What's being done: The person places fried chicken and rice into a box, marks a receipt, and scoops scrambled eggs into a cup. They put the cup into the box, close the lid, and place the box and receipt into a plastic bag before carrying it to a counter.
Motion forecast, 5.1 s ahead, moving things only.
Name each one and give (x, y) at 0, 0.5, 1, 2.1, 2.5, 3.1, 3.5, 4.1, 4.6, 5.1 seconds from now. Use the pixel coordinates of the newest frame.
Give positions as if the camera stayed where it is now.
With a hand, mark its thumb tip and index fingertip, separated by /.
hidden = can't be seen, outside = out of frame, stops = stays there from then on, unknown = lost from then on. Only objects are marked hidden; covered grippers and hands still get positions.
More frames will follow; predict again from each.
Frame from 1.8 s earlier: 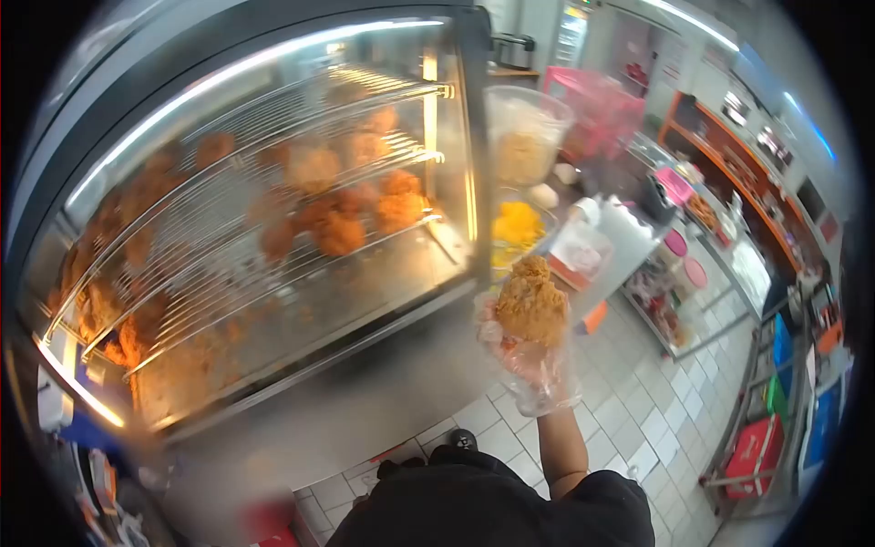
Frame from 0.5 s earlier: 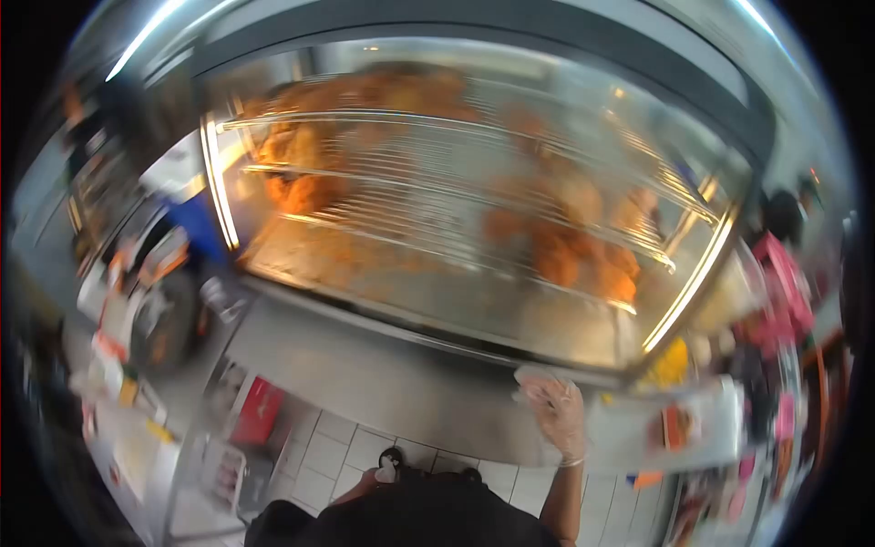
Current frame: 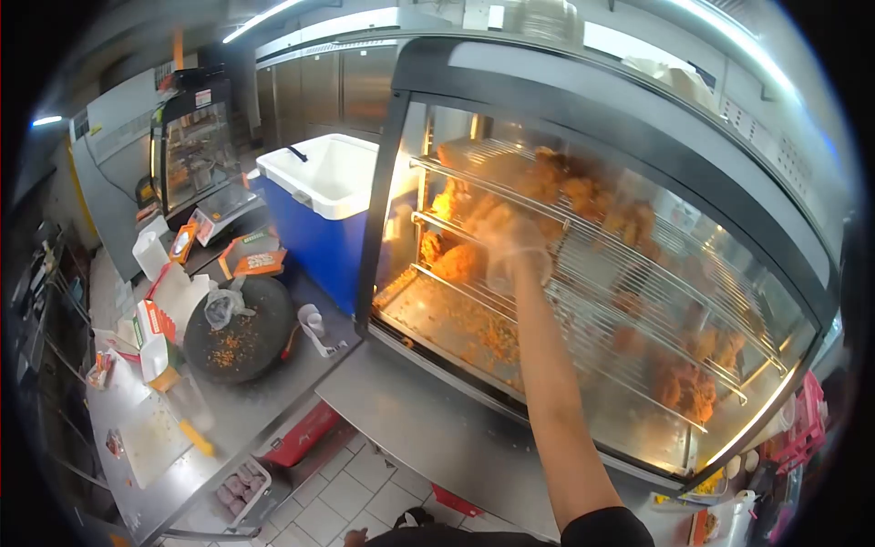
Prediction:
large fried chicken piece: hidden (511, 260) (718, 522) (750, 524) (746, 525) (751, 528) (752, 531) stops
left hand: (379, 532)/(372, 534) (385, 520)/(379, 526) outside (700, 522)/(697, 520) (700, 525)/(698, 521) (713, 530)/(712, 527) (740, 535)/(744, 530) (752, 541)/(758, 533) stops
right hand: (486, 228)/(512, 218) (500, 270)/(522, 254) (749, 512)/(733, 496) (757, 523)/(753, 513) (752, 522)/(749, 513) (755, 530)/(753, 515) (757, 530)/(754, 518) unknown

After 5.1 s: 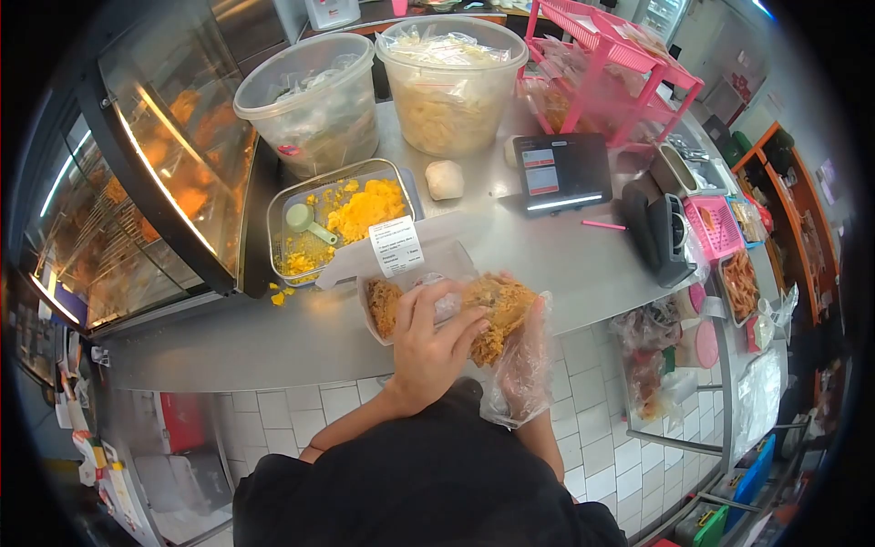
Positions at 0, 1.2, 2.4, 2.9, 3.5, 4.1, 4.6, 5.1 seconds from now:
large fried chicken piece: (498, 313) (494, 316) (518, 320) (582, 322) (433, 279) (430, 274) (616, 233) (616, 233)
cardboard takeout box: (416, 291) (416, 291) (416, 291) (416, 291) (416, 291) (414, 296) (490, 278) (591, 243)
left hand: (478, 324)/(482, 311) (472, 340)/(479, 328) (493, 353)/(494, 347) (515, 394)/(514, 385) (362, 324)/(356, 316) (363, 303)/(351, 290) (440, 279)/(428, 268) (601, 345)/(605, 333)

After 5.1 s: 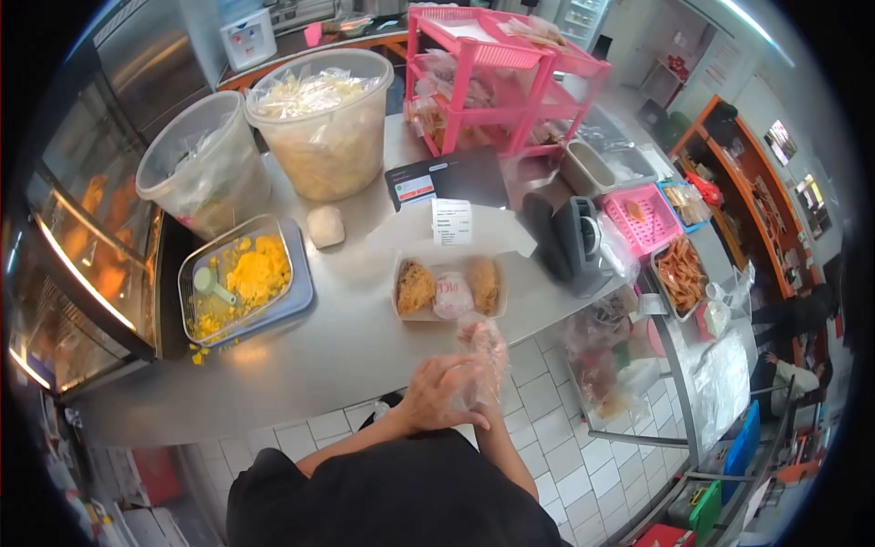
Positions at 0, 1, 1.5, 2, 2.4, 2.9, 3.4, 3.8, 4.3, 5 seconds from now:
white paper receipt: (451, 222) (455, 223) (519, 277) (496, 280) stops
pink pen: (505, 244) (505, 244) (505, 244) (505, 244) (511, 236) (519, 269) (526, 277) (534, 273) (541, 263) (483, 285)
left hand: (474, 389)/(473, 378) (365, 261)/(320, 250) (369, 325)/(341, 326) (505, 299)/(486, 275) (508, 306)/(478, 271) (510, 306)/(478, 271) (509, 306)/(477, 271) (509, 306)/(478, 272) (510, 309)/(476, 275) (430, 313)/(448, 293)
right hand: (482, 327)/(472, 326) (462, 238)/(470, 232) (526, 290)/(533, 269) (510, 269)/(503, 259) (513, 257)/(514, 253) (492, 259)/(500, 273) (499, 268)/(509, 279) (507, 265)/(517, 280) (508, 262)/(520, 268) (472, 331)/(460, 285)

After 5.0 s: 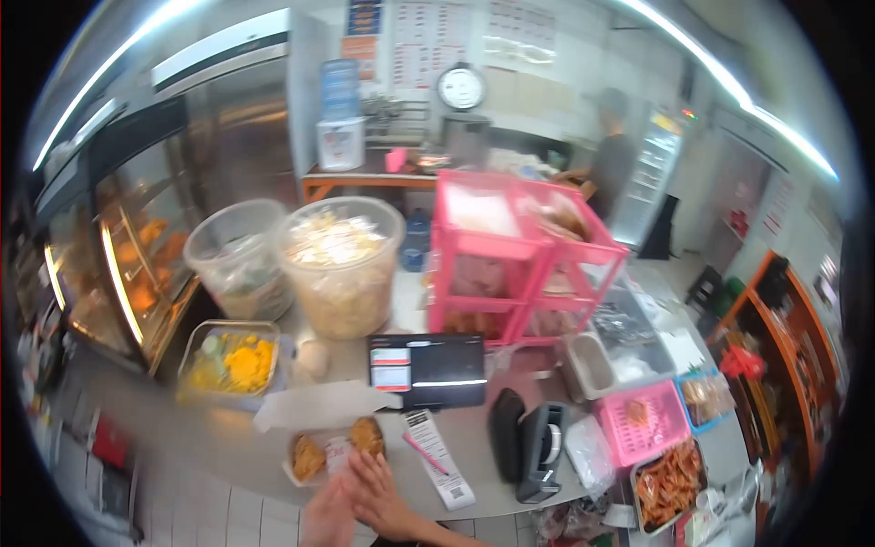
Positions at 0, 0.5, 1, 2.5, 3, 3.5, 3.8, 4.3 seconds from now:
left hand: (342, 467)/(367, 458) (208, 497)/(204, 497) outside (235, 515)/(235, 515) (228, 499)/(227, 498) (175, 421)/(160, 415) (202, 398)/(176, 380) (205, 401)/(186, 384)
right hand: (356, 497)/(358, 458) (235, 410)/(239, 403) (223, 256)/(240, 267) (198, 308)/(197, 297) (155, 313)/(160, 287) (219, 369)/(220, 368) (216, 358)/(221, 353) (218, 351)/(224, 346)

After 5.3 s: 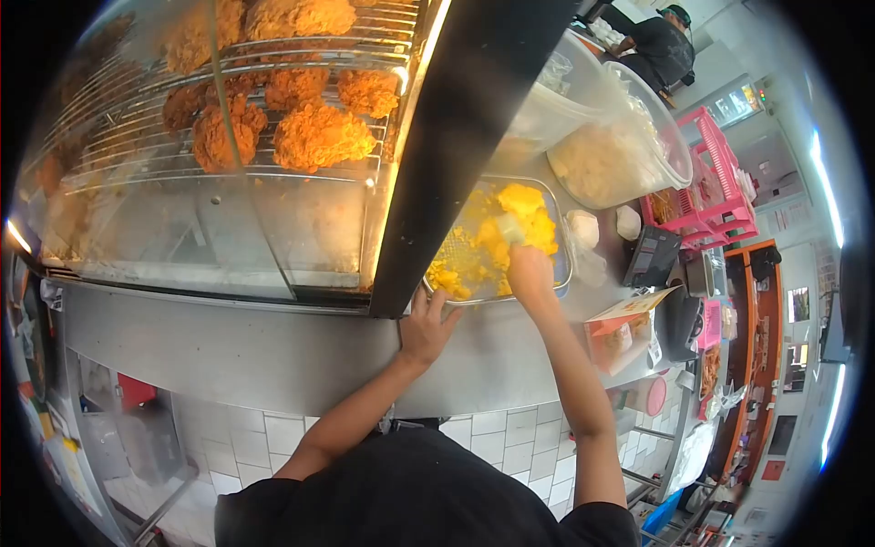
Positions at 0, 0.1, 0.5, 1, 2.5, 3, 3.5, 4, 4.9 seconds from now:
pale green measuring scoop: (511, 230) (492, 229) (505, 249) (455, 268) (456, 272) (526, 267) (654, 353) (641, 333) (636, 335)
left hand: (460, 311)/(446, 299) (459, 309)/(447, 297) (461, 310)/(426, 276) (466, 309)/(419, 270) (466, 310)/(415, 267) (463, 313)/(415, 270) (578, 405)/(592, 388) (621, 370)/(626, 352) (615, 370)/(619, 355)
right hand: (517, 257)/(517, 258) (507, 260)/(506, 260) (517, 275)/(517, 270) (471, 284)/(475, 287) (481, 276)/(481, 290) (552, 282)/(535, 291) (657, 369)/(645, 370) (647, 347)/(639, 343) (638, 347)/(626, 352)

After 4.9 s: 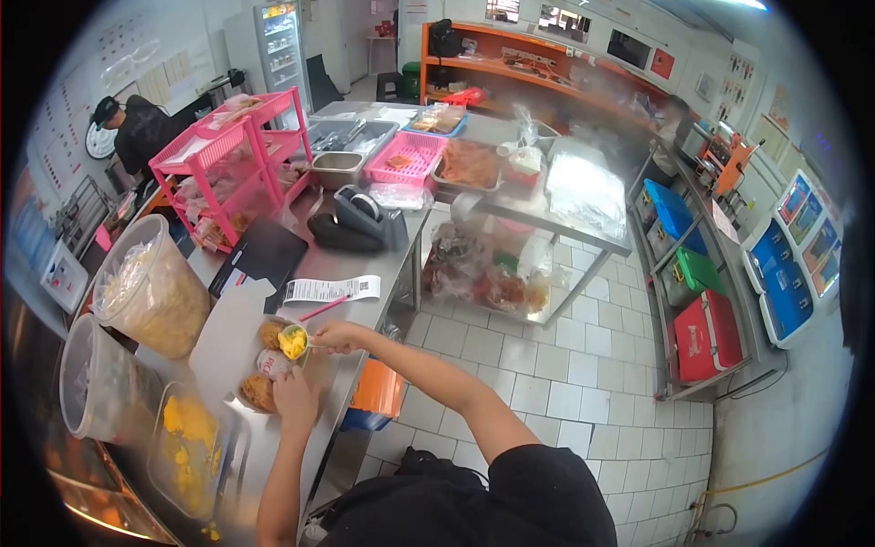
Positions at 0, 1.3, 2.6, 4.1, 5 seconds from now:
cardboard takeout box: (271, 366) (263, 373) (253, 381) (260, 376) (268, 369)
pale green measuring scoop: (295, 341) (274, 359) (191, 504) (177, 491) (177, 491)
left hand: (321, 382)/(301, 377) (291, 412)/(288, 405) (261, 409)/(252, 399) (270, 412)/(258, 405) (245, 399)/(254, 400)
right hand: (308, 341)/(315, 353) (295, 363)/(302, 360) (197, 492)/(197, 490) (192, 485)/(173, 471) (301, 339)/(294, 327)

